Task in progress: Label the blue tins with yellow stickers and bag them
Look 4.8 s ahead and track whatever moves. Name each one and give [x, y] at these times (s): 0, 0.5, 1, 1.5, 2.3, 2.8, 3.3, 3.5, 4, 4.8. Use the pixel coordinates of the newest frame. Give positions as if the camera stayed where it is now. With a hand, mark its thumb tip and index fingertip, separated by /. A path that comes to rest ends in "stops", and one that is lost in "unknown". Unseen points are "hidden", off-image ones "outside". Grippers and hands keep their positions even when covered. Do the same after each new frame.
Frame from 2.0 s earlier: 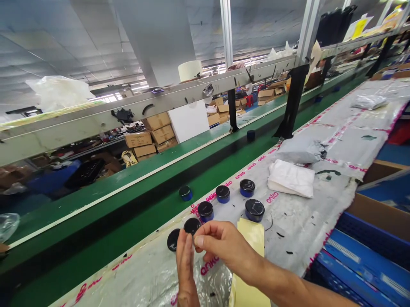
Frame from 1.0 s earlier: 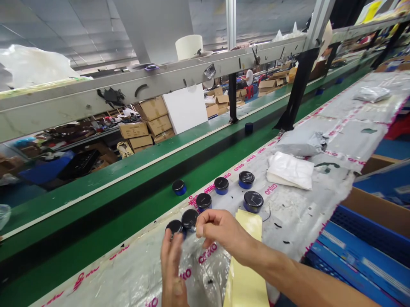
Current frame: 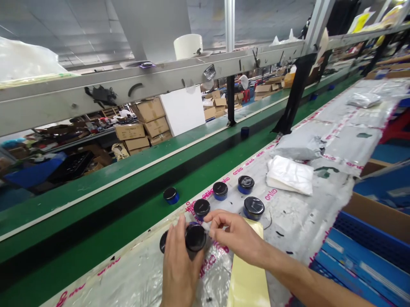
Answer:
blue tin with black lid: [195, 238] [203, 249] [202, 250] [201, 250] [201, 251] [200, 252] [201, 247] [204, 240] [202, 238] [201, 243]
left hand: [196, 240]/[181, 215] [207, 250]/[175, 227] [206, 251]/[180, 228] [206, 252]/[181, 230] [206, 256]/[181, 231] [207, 256]/[180, 232] [208, 250]/[176, 227] [207, 250]/[176, 226] [199, 260]/[185, 236] [207, 264]/[191, 237]
right hand: [213, 234]/[214, 238] [217, 249]/[217, 255] [215, 251]/[212, 257] [215, 252]/[211, 256] [215, 253]/[211, 258] [208, 253]/[208, 257] [203, 246]/[200, 227] [201, 257]/[198, 227] [198, 236]/[192, 229] [197, 244]/[199, 244]

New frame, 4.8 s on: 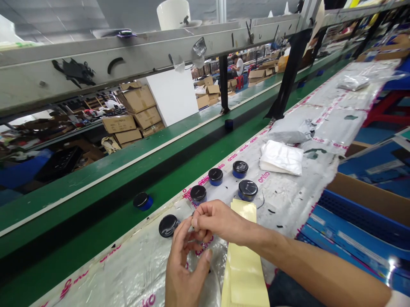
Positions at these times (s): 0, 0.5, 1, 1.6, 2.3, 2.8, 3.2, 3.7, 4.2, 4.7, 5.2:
left hand: [204, 243]/[188, 221] [184, 235]/[161, 216] [178, 231]/[150, 214] [180, 236]/[146, 218] [180, 236]/[146, 219] [181, 236]/[147, 218] [182, 236]/[148, 218] [182, 236]/[149, 218] [182, 237]/[147, 220] [177, 231]/[140, 223] [72, 281]/[44, 278]
right hand: [194, 226]/[196, 226] [200, 221]/[198, 222] [186, 224]/[189, 227] [186, 231]/[187, 238] [184, 230]/[183, 235] [183, 229]/[184, 233] [183, 229]/[184, 232] [184, 226]/[183, 229] [172, 236]/[180, 222] [171, 244]/[166, 224] [132, 239]/[135, 217]

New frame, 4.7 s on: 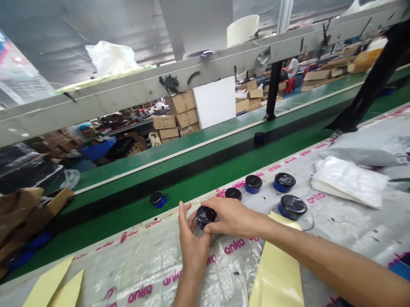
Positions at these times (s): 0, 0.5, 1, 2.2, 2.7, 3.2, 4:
blue tin with black lid: [158, 200] [158, 200] [157, 207] hidden [166, 244] [171, 246] hidden
blue tin with black lid: hidden [14, 254] [14, 254] [31, 246] [49, 245] [75, 244] [131, 274]
left hand: [212, 220]/[182, 203] [138, 227]/[122, 219] [118, 241]/[96, 239] [40, 244]/[35, 236] unknown
right hand: [207, 228]/[203, 211] [175, 213]/[177, 198] [146, 219]/[142, 211] unknown

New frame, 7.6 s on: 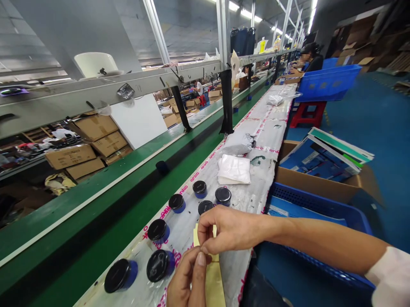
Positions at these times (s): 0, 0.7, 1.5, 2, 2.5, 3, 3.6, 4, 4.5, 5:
blue tin with black lid: [223, 197] [223, 197] [223, 191] [225, 192] [225, 193] [225, 193] [227, 199] [228, 204] stops
right hand: [208, 253]/[206, 250] [223, 196]/[224, 198] [232, 187]/[235, 190] [230, 190]/[232, 193] [230, 192]/[231, 194] [230, 191]/[229, 186] [217, 186]/[212, 185] [151, 261]/[146, 264] outside outside

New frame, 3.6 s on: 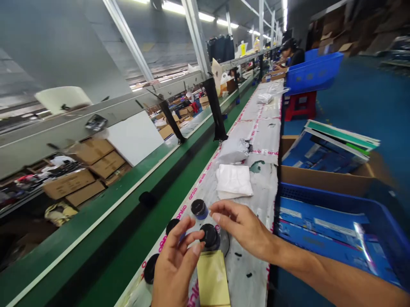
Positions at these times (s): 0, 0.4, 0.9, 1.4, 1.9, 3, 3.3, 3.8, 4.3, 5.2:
left hand: [197, 235]/[188, 219] outside outside unknown
right hand: [214, 214]/[209, 211] outside outside unknown

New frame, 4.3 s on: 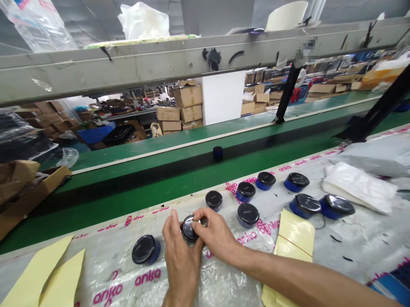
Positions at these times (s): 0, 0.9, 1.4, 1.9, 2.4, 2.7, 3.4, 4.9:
blue tin with black lid: [191, 228] [115, 238] [111, 249] stops
blue tin with black lid: [145, 250] [145, 250] [145, 250] [145, 250] [145, 250] [145, 250] [146, 256] [161, 254]
left hand: [196, 229]/[172, 210] [127, 234]/[81, 218] [130, 292]/[131, 253] [153, 304]/[153, 260] outside/[154, 264] [144, 303]/[155, 266] [148, 268]/[123, 247] [168, 255]/[134, 240]
right hand: [195, 225]/[194, 222] [197, 221]/[195, 222] [152, 253]/[148, 245] [142, 277]/[139, 279] [146, 276]/[142, 284] [147, 277]/[145, 286] [149, 245]/[156, 243] [161, 252]/[172, 254]

